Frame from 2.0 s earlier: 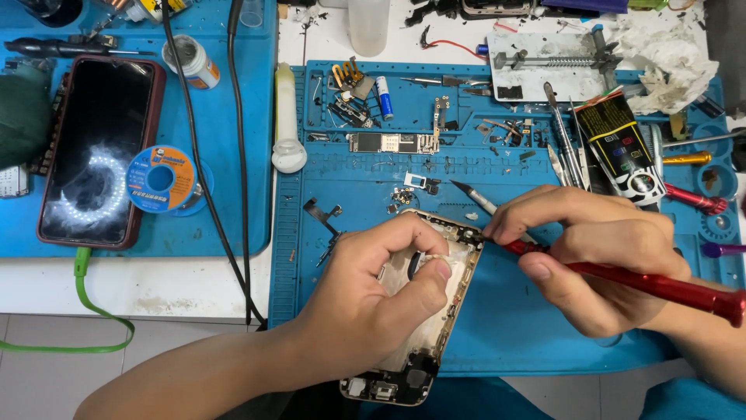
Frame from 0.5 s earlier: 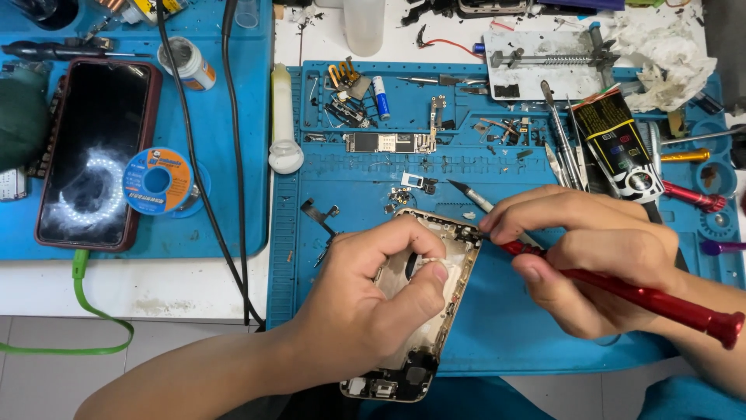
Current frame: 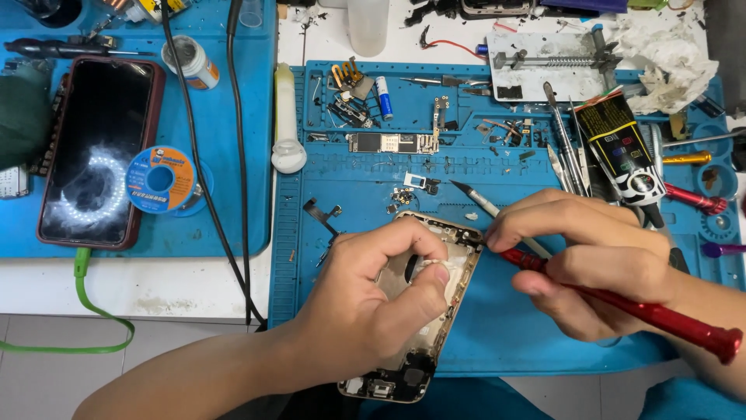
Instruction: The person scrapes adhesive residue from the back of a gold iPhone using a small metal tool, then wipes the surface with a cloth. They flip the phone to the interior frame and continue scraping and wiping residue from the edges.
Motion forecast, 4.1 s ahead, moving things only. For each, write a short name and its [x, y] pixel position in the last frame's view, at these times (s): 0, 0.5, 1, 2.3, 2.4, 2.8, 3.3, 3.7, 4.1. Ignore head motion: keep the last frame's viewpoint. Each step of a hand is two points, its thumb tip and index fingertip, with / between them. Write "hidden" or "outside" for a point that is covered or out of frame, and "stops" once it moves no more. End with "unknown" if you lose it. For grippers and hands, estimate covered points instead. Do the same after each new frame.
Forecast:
red precision screwdriver: [618, 300] [618, 326] [620, 318] [595, 323] [586, 319] [591, 315] stops
right hand: [529, 279]/[561, 288] [579, 293]/[536, 250] [565, 295]/[538, 241] [527, 325]/[539, 288] [518, 325]/[528, 292] [520, 317]/[528, 292] [514, 317]/[528, 292] [516, 316]/[529, 288] [512, 311]/[526, 284]

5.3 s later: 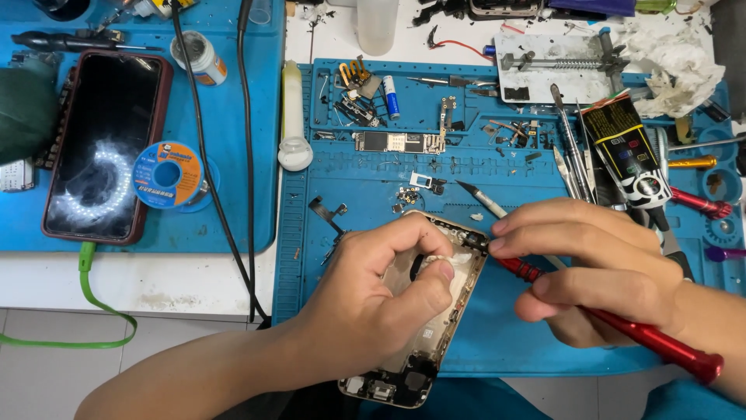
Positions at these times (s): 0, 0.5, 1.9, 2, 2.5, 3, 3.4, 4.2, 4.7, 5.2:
red precision screwdriver: [603, 312] [602, 315] [606, 319] [605, 321] [605, 309] [606, 295] [594, 286] [595, 276] [596, 271] [603, 273]
right hand: [525, 313]/[538, 289] [528, 322]/[540, 290] [542, 326]/[533, 285] [539, 324]/[535, 283] [533, 315]/[532, 280] [532, 302]/[529, 278] [523, 296]/[517, 265] [527, 288]/[515, 253] [530, 284]/[519, 247] [537, 285]/[521, 251]

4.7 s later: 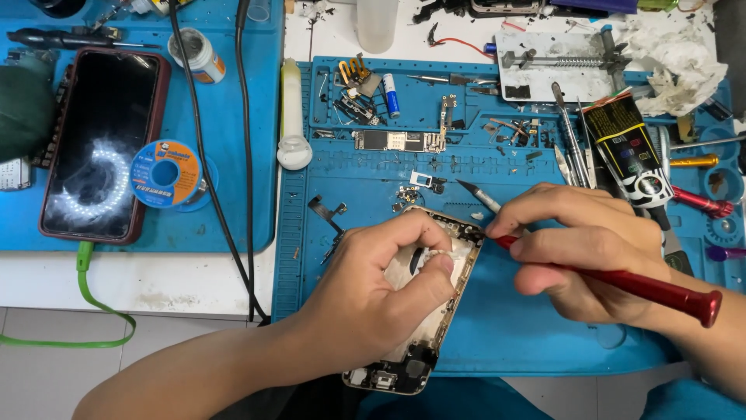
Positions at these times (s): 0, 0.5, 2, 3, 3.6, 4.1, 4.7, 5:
gold iPhone rear housing: [414, 302] [412, 304] [407, 287] [410, 284] [416, 267] [426, 264] stops
red precision screwdriver: [598, 272] [605, 273] [578, 235] [576, 172] [500, 244] [499, 267] [540, 172] [548, 167]
tiny metal bracket: [438, 252] [440, 253] [436, 227] [438, 227] [429, 213] [438, 221] stops
left hand: [445, 259]/[440, 274] [447, 260]/[441, 275] [442, 230]/[446, 243] [445, 234]/[448, 247] [434, 219]/[442, 227] [444, 229]/[448, 236] stops
right hand: [531, 284]/[520, 247] [538, 286]/[522, 251] [529, 248]/[507, 232] [558, 186]/[526, 198] [481, 249]/[455, 229] [470, 251]/[460, 229] [505, 171]/[498, 159] [499, 180]/[504, 157]

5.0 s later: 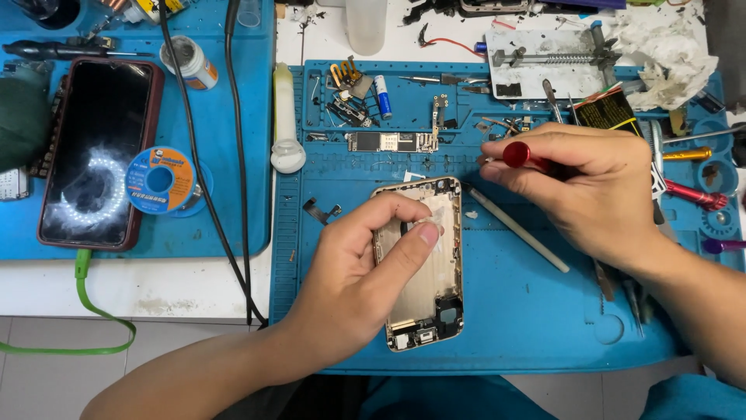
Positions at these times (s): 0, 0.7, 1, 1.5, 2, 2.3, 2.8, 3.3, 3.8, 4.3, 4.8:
gold iPhone rear housing: [418, 265] [417, 265] [417, 265] [418, 267] [418, 267] [418, 266] [419, 268] [422, 293] [426, 297] [424, 302] [423, 303]
red precision screwdriver: [536, 163] [541, 144] [577, 144] [591, 154] [593, 158] [592, 158] [592, 158] [585, 251] [579, 263] [631, 171] [620, 153]
tiny metal bracket: [425, 220] [423, 220] [424, 220] [426, 222] [426, 221] [426, 221] [428, 223] [455, 248] [463, 248] hidden hidden
left hand: [431, 228]/[436, 233] [428, 226]/[435, 233] [430, 227]/[437, 234] [431, 228]/[434, 236] [431, 228]/[434, 233] [430, 230]/[435, 234] [432, 231]/[436, 239] [460, 254]/[467, 274] [464, 257]/[483, 235] [459, 273]/[483, 258] [457, 271]/[479, 250]
right hand: [489, 178]/[493, 155] [506, 156]/[514, 162] [529, 147]/[548, 180] [504, 162]/[556, 41] [510, 157]/[545, 47] [512, 156]/[537, 50] [512, 156]/[521, 63] [480, 281]/[468, 226] [479, 256]/[466, 231] [571, 125]/[584, 167] [556, 118]/[530, 125]

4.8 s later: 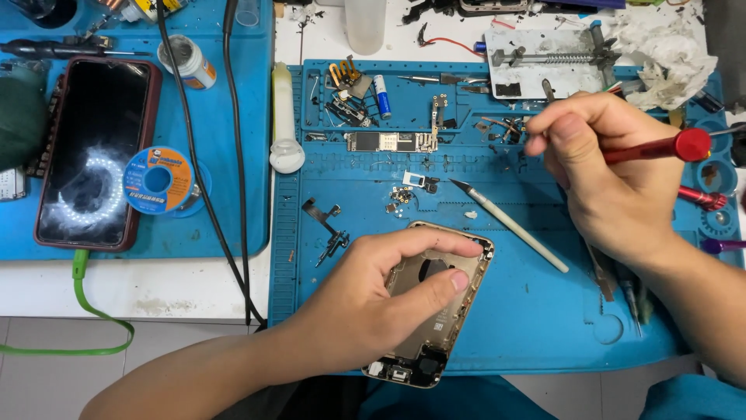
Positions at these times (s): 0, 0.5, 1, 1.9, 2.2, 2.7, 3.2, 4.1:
red precision screwdriver: [624, 154] [627, 150] [636, 153] [642, 142] [640, 141] [638, 143] [623, 148] [633, 144]
right hand: [560, 118]/[533, 125] [532, 143]/[548, 134] [541, 144]/[552, 145] [532, 158]/[563, 145] [532, 150]/[563, 144] [528, 161]/[566, 144] [518, 155]/[564, 141] [579, 111]/[565, 175]

